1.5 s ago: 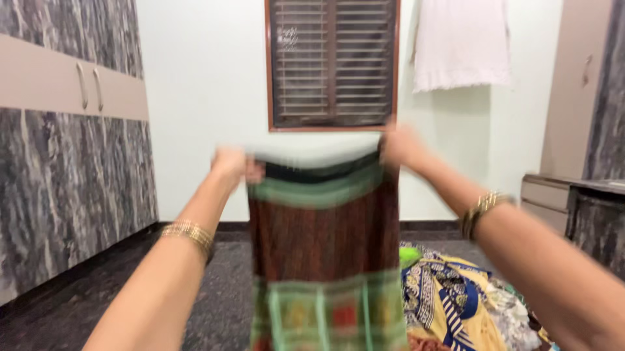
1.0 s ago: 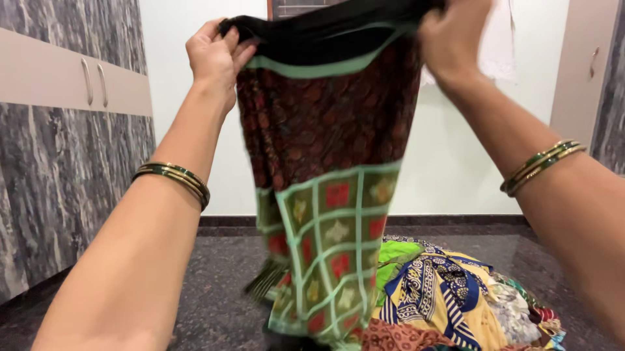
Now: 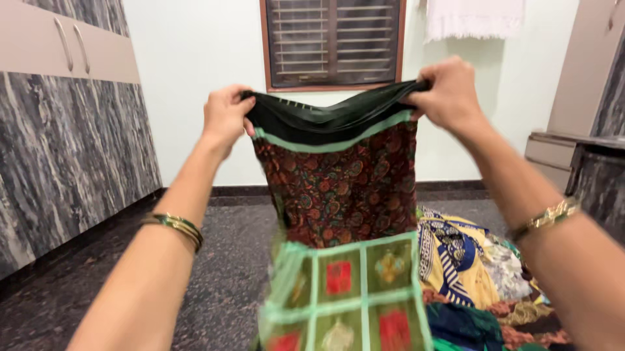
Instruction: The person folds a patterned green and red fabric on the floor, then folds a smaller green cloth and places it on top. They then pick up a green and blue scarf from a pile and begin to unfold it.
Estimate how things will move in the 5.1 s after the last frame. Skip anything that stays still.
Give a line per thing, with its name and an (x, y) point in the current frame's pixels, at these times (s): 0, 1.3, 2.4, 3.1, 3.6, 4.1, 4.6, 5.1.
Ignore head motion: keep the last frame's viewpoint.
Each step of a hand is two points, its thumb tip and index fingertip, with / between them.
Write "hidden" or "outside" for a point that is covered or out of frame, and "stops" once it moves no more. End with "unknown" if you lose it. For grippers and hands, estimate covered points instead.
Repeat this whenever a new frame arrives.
green and red patterned fabric: (340, 229) outside outside outside outside outside outside (321, 241)
left hand: (259, 92)/(263, 89) outside outside outside outside outside outside (258, 173)/(264, 173)
right hand: (412, 99)/(420, 99) outside outside outside outside outside outside (422, 158)/(412, 160)

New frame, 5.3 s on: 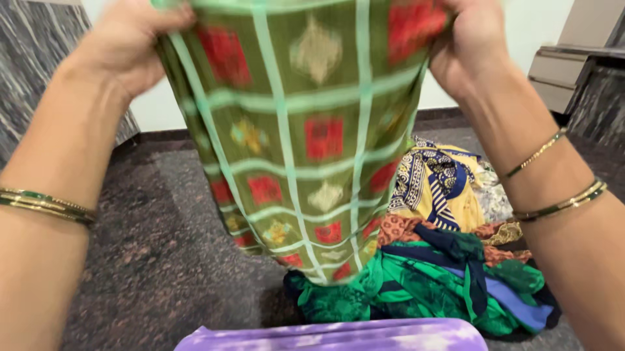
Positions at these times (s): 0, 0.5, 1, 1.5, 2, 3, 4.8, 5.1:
green and red patterned fabric: (303, 137) (311, 160) (321, 155) (313, 163) (315, 172) (329, 173) (274, 206) (220, 128)
left hand: (204, 23)/(214, 18) (213, 40)/(223, 30) (219, 33)/(224, 29) (214, 8)/(222, 5) (202, 28)/(214, 36) (209, 36)/(230, 45) (186, 84)/(172, 73) (141, 98)/(144, 94)
right hand: outside outside/(393, 0) (399, 20)/(388, 18) outside (400, 24)/(389, 33) (440, 4)/(433, 9) (300, 70)/(301, 72) (256, 81)/(261, 76)

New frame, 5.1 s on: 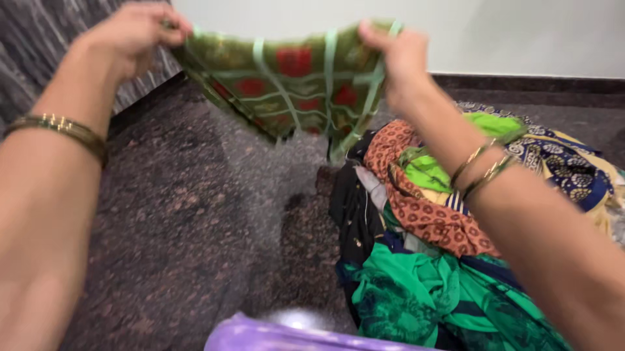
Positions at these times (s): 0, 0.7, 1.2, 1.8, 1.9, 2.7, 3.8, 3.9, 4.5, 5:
green and red patterned fabric: (293, 83) (240, 271) (235, 267) (213, 317) (205, 323) (217, 334) outside outside (226, 344) (227, 336)
left hand: (202, 30)/(207, 26) (160, 318)/(148, 299) (255, 329)/(213, 328) outside outside outside (268, 347)/(278, 350) (246, 349)/(264, 342) (237, 306)/(245, 299) (266, 290)/(277, 284)
right hand: (353, 21)/(359, 14) outside/(242, 347) (339, 312)/(323, 291) (335, 309)/(326, 289) (323, 293)/(328, 280) (331, 322)/(341, 314) (325, 309)/(331, 301) (325, 304)/(332, 297) (321, 255)/(300, 249) (306, 332)/(304, 308)

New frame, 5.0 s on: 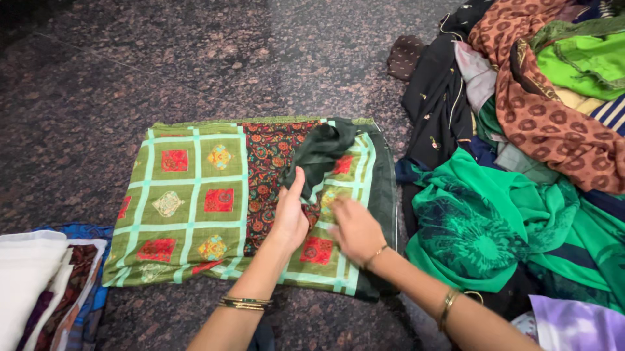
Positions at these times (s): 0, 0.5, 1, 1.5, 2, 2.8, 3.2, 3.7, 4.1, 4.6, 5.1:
green and red patterned fabric: (254, 205) (254, 201) (255, 200) (246, 200) (268, 202) (277, 200) (277, 199) (274, 199) (273, 201) (279, 200) (272, 200)
left hand: (302, 170)/(313, 168) (321, 237)/(323, 227) (241, 262)/(236, 233) (222, 252)/(216, 250) (232, 251)/(192, 219) (261, 263)/(262, 251) (281, 279)/(285, 261) (357, 301)/(367, 266) (381, 307)/(380, 288) (228, 256)/(202, 255) (142, 242)/(118, 227)
right hand: (335, 222)/(338, 199) (356, 221)/(356, 202) (360, 212)/(386, 182) (351, 232)/(378, 222) (384, 209)/(406, 187) (328, 274)/(328, 251) (335, 235)/(334, 228) (381, 257)/(381, 250) (371, 272)/(374, 264) (367, 251)/(377, 251) (360, 265)/(372, 232)

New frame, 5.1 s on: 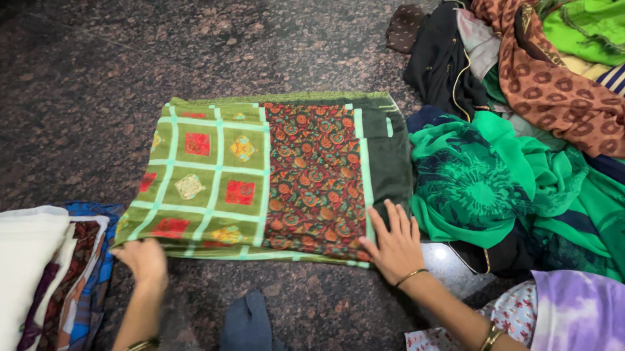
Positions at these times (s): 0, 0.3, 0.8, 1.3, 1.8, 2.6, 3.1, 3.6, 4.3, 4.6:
green and red patterned fabric: (271, 178) (261, 184) (280, 173) (283, 174) (287, 176) (280, 169) (287, 175) (281, 177) stops
left hand: (145, 222)/(121, 208) (155, 213)/(110, 210) (286, 200)/(251, 163) (266, 199)/(243, 173) (243, 178)/(226, 132) (268, 230)/(235, 217) (345, 248)/(345, 220) (339, 232)/(323, 224) (366, 239)/(360, 218) (344, 242)/(329, 210)
right hand: (359, 242)/(371, 209) (331, 210)/(340, 184) (352, 187)/(362, 155) (346, 179)/(362, 168) (325, 159)/(315, 131) (356, 200)/(356, 189) (429, 182)/(437, 176) (373, 217)/(387, 208) (367, 218)/(362, 222) (353, 198)/(347, 201)

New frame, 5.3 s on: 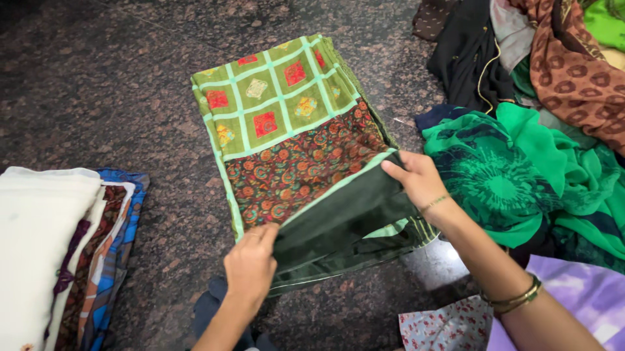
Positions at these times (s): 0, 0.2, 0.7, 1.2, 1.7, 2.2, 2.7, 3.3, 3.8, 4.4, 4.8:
left hand: (263, 251)/(273, 227) (273, 257)/(284, 235) (275, 259)/(284, 237) (255, 247)/(265, 232) (260, 261)/(271, 242) (259, 263)/(268, 243) (262, 272)/(274, 248) (262, 272)/(274, 247) (276, 252)/(272, 251) (269, 236)/(268, 195) (293, 213)/(305, 192)
right hand: (387, 167)/(379, 166) (392, 194)/(403, 196) (393, 202)/(408, 194) (381, 177)/(392, 175) (381, 192)/(396, 182) (377, 192)/(396, 184) (349, 201)/(345, 191) (375, 201)/(393, 189) (383, 194)/(393, 188) (384, 171)/(386, 171) (380, 191)/(395, 175)

